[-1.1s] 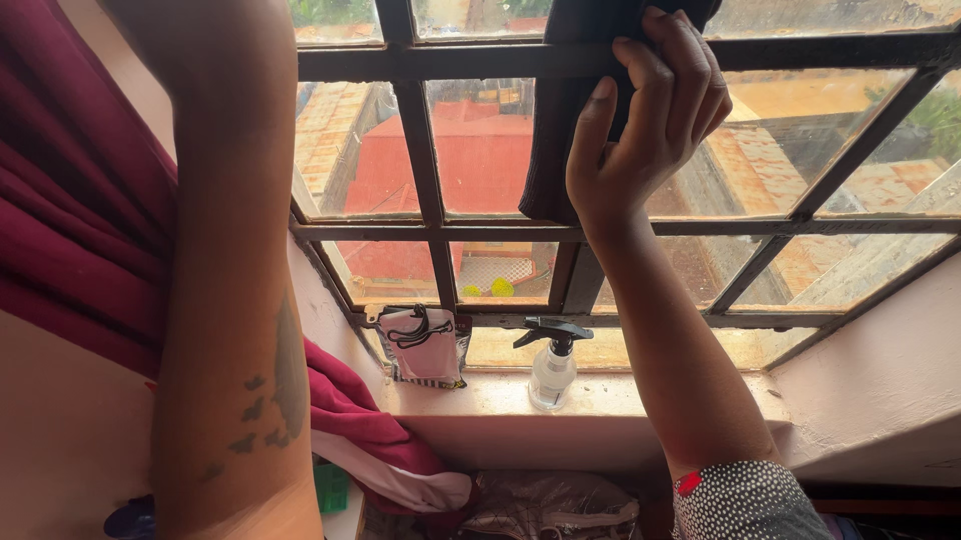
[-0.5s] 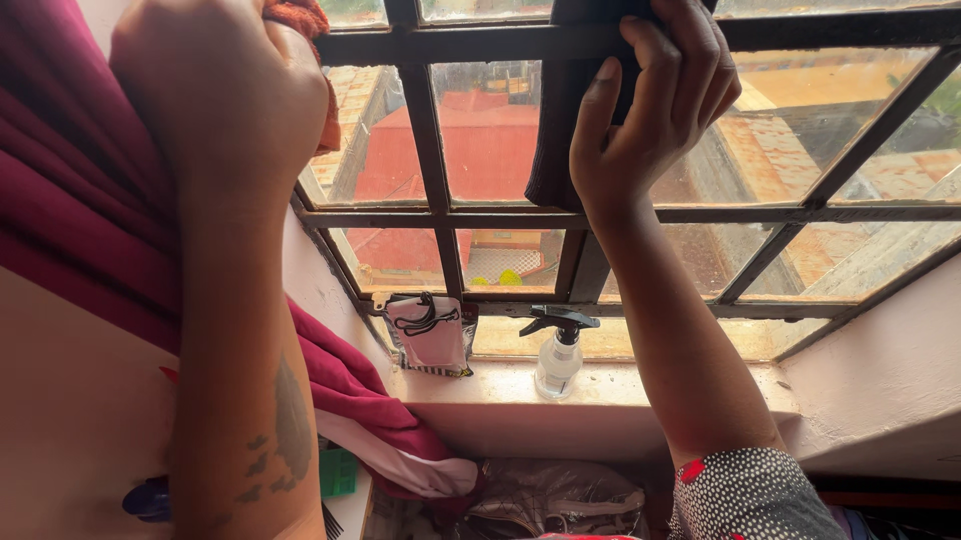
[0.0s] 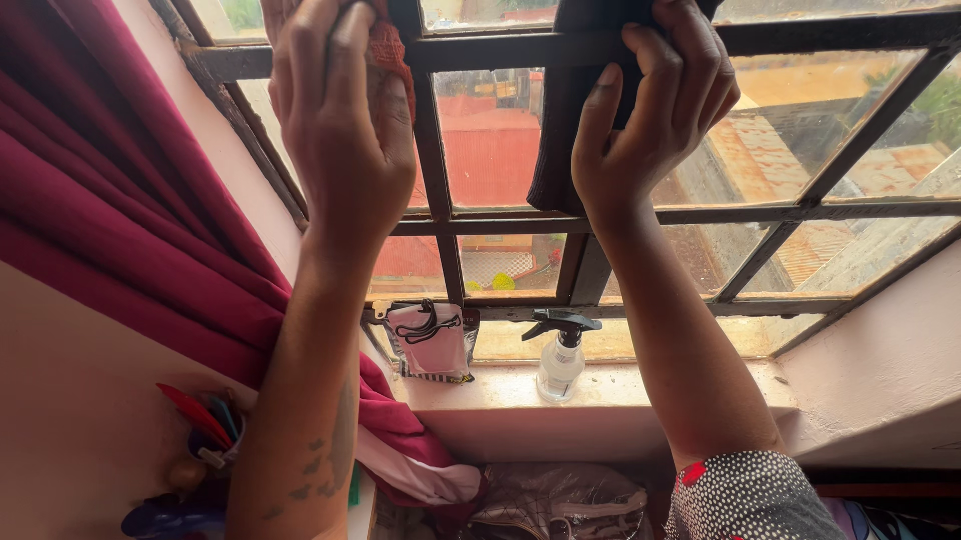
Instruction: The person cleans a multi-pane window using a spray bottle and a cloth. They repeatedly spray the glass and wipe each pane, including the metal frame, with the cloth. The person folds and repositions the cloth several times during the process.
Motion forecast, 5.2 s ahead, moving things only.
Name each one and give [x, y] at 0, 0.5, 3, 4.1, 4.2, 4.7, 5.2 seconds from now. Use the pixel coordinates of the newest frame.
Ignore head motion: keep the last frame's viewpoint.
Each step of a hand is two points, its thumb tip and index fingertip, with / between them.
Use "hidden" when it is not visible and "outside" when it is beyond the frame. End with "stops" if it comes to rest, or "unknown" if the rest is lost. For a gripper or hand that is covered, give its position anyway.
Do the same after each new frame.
orange and grey cleaning cloth: [381, 52] [363, 43] hidden [605, 429] [625, 429] [612, 425] [637, 381]
left hand: [371, 69]/[365, 15] outside [327, 95]/[373, 88] [577, 392]/[608, 371] [616, 414]/[625, 379] [601, 383]/[599, 364] [629, 359]/[628, 346]
right hand: [611, 65]/[626, 35] [609, 65]/[625, 30] [641, 279]/[651, 249] [638, 389]/[629, 373] [644, 389]/[643, 374] [633, 392]/[617, 363] [665, 358]/[695, 352]

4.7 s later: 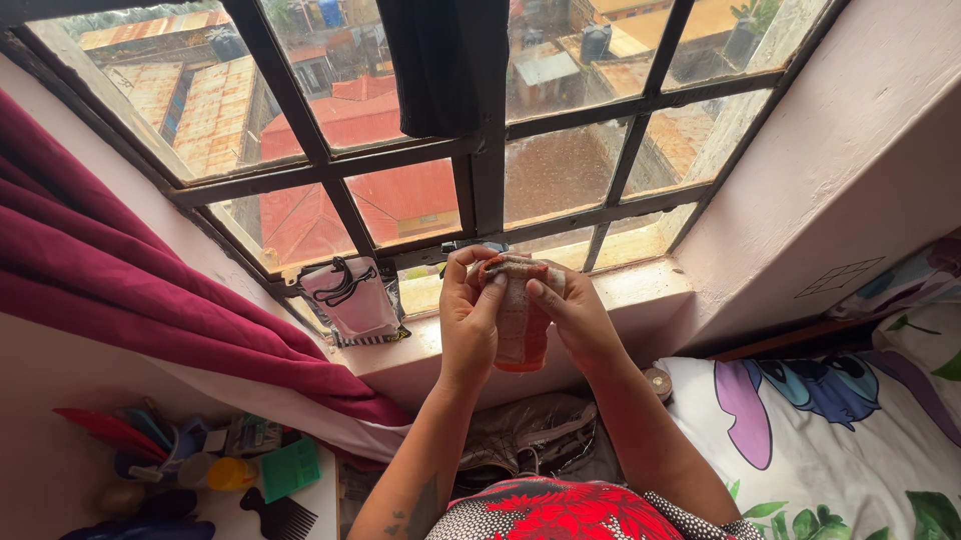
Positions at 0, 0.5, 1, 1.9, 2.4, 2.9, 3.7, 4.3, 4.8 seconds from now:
orange and grey cleaning cloth: [520, 312] [531, 271] [546, 227] outside outside outside outside outside outside
left hand: [500, 277]/[496, 262] [522, 255]/[522, 246] [541, 231]/[549, 216] outside outside outside outside outside outside
right hand: [531, 281]/[517, 264] [546, 243]/[569, 233] [529, 238]/[567, 185] outside outside outside outside outside outside

